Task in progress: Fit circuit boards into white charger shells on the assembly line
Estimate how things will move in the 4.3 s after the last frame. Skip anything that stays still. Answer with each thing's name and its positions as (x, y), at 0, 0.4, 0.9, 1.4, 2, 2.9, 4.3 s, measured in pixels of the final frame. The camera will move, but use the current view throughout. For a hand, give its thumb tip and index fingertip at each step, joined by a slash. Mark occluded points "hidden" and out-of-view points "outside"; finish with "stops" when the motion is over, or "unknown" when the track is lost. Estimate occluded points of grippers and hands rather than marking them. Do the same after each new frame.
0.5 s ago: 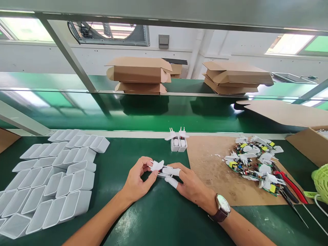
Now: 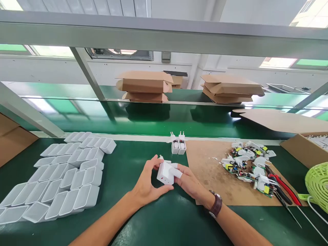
white charger with plug cap: (166, 173) (166, 170) (165, 146) (169, 146) stops
white charger shell: (108, 146) (108, 146) (108, 146) (108, 146) (158, 168) stops
circuit board with plug cap: hidden hidden hidden hidden (231, 166) (181, 171) (164, 166)
left hand: (170, 184)/(157, 156) (168, 180)/(163, 159) (165, 152)/(159, 138) unknown
right hand: (169, 168)/(162, 168) (167, 168)/(162, 165) (185, 155)/(184, 144) (186, 159)/(185, 145) (241, 173)/(237, 172) (191, 178)/(183, 169) (173, 173)/(167, 159)

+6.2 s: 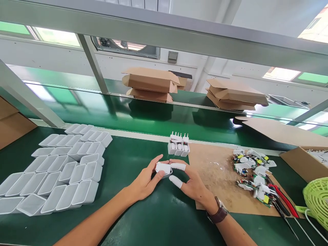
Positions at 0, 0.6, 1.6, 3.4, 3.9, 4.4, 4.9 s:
white charger shell: (163, 171) (167, 173) (165, 171) (166, 146) stops
left hand: (162, 172)/(163, 155) (158, 168)/(158, 151) (159, 166)/(156, 156) unknown
right hand: (172, 176)/(170, 166) (173, 177)/(164, 171) (170, 175)/(165, 168) (186, 162)/(186, 148) (187, 161)/(187, 148) (186, 163)/(185, 152) (262, 159)/(259, 146)

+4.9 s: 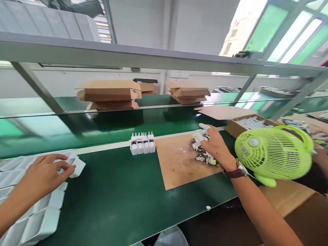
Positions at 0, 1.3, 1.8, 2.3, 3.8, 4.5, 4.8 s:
white charger shell: (77, 167) (131, 175) (133, 174) (135, 175) (135, 175) (133, 170) (133, 171)
circuit board with plug cap: hidden (173, 168) (153, 167) (143, 166) (139, 164) (134, 158) (131, 166)
left hand: (71, 166)/(67, 172) (133, 175)/(132, 170) (134, 175)/(132, 168) (132, 184)/(132, 160) (127, 177)/(134, 162) (130, 175)/(126, 156) (127, 175)/(127, 156)
right hand: (199, 134)/(197, 126) (183, 170)/(173, 155) (157, 171)/(149, 163) (151, 168)/(143, 160) (149, 170)/(141, 160) (143, 163)/(135, 152) (142, 171)/(131, 163)

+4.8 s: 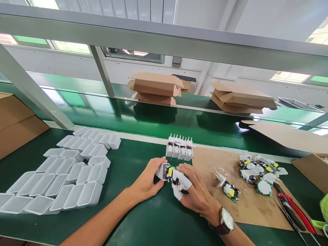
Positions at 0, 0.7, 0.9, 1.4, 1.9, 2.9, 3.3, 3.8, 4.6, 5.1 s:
white charger shell: (162, 172) (167, 171) (169, 171) (170, 170) (170, 170) (171, 172) (174, 173) (176, 174) (174, 170) (179, 182)
left hand: (160, 177)/(166, 158) (159, 178)/(168, 160) (160, 178)/(168, 159) (162, 177)/(168, 159) (163, 178)/(168, 159) (167, 176)/(167, 159) (165, 177)/(164, 157) (161, 167)/(163, 163) (161, 167)/(162, 161) (176, 193)/(164, 159)
right hand: (179, 182)/(174, 172) (181, 181)/(175, 170) (181, 181)/(175, 169) (181, 181)/(176, 168) (181, 181)/(175, 167) (175, 180)/(170, 173) (175, 181)/(169, 175) (172, 182)/(167, 173) (175, 184)/(168, 180) (175, 176)/(171, 174)

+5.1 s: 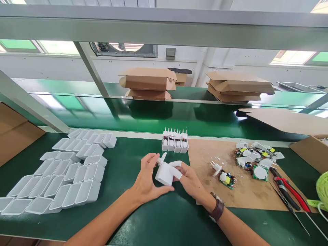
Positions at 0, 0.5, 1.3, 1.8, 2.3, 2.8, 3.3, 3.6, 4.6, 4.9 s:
white charger with plug cap: (171, 144) (171, 144) (175, 125) (116, 114) stops
white charger with plug cap: (178, 145) (178, 145) (181, 126) (121, 115) stops
white charger with plug cap: (184, 145) (184, 145) (186, 127) (126, 115) stops
white charger shell: (165, 143) (165, 143) (169, 124) (111, 114) stops
white charger shell: (165, 174) (163, 178) (164, 124) (106, 114) stops
white charger shell: (110, 141) (110, 141) (110, 141) (110, 141) (127, 145) (156, 159) (158, 163) (158, 163) (160, 166) (161, 166)
circuit board with plug cap: (227, 179) (227, 179) (227, 179) (227, 179) (214, 173) (175, 167) (172, 165) (175, 161) (166, 166) (167, 166)
left hand: (172, 185)/(157, 153) (165, 175)/(164, 160) (165, 131)/(163, 122) (158, 130)/(152, 121) (138, 148)/(132, 153) (157, 167)/(155, 169) (159, 171)/(158, 154) (159, 172)/(158, 150) (158, 169)/(161, 152) (158, 169)/(162, 152)

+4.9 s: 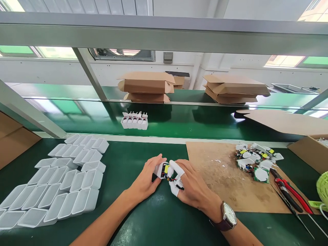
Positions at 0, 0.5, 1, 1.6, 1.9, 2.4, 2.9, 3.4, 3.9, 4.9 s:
white charger shell: (161, 170) (161, 170) (162, 173) (164, 167) (165, 168) (167, 167) (167, 167) (179, 151) stops
left hand: (159, 174)/(162, 156) (160, 174)/(162, 156) (164, 177)/(163, 156) (162, 174)/(158, 154) (158, 168)/(162, 162) (168, 180)/(156, 155) (164, 173)/(164, 157) (176, 159)/(175, 143) (84, 136)/(76, 133) (97, 139)/(94, 135)
right hand: (178, 179)/(168, 165) (177, 178)/(168, 165) (176, 173)/(168, 164) (174, 173)/(166, 172) (173, 174)/(166, 168) (171, 168)/(165, 164) (169, 171)/(166, 163) (180, 170)/(174, 165) (178, 177)/(168, 174) (178, 175)/(169, 171)

